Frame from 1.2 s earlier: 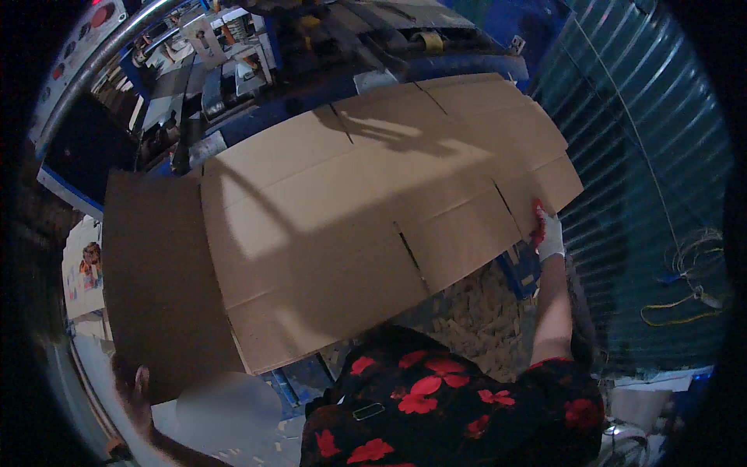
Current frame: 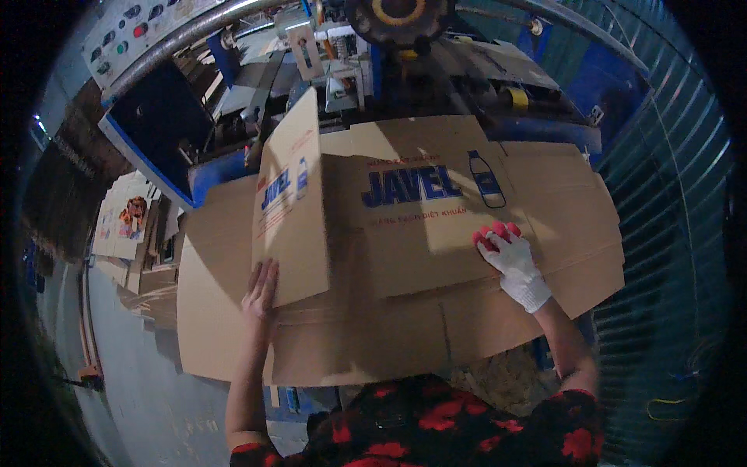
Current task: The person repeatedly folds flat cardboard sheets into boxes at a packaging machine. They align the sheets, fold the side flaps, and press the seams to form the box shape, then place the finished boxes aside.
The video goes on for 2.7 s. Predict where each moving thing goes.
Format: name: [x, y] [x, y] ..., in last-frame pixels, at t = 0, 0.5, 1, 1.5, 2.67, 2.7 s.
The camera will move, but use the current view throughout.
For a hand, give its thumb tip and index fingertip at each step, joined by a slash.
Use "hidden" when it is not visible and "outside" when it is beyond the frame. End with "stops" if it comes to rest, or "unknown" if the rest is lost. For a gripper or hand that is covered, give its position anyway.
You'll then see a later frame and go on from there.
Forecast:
brown JAVEL cardboard box blank: [379, 210] [357, 109] hidden hidden hidden hidden
brown JAVEL cardboard box blank: [391, 327] [391, 327] [397, 277] [410, 294] [388, 149] [384, 142]
left hand: [273, 291]/[275, 262] [281, 167]/[271, 146] [192, 317]/[187, 318] [173, 321]/[155, 318] [309, 200]/[320, 173] [310, 192]/[321, 167]
right hand: [502, 265]/[483, 247] [458, 134]/[448, 120] [569, 270]/[582, 252] [593, 320]/[598, 311] [478, 181]/[469, 166] [476, 176]/[466, 161]

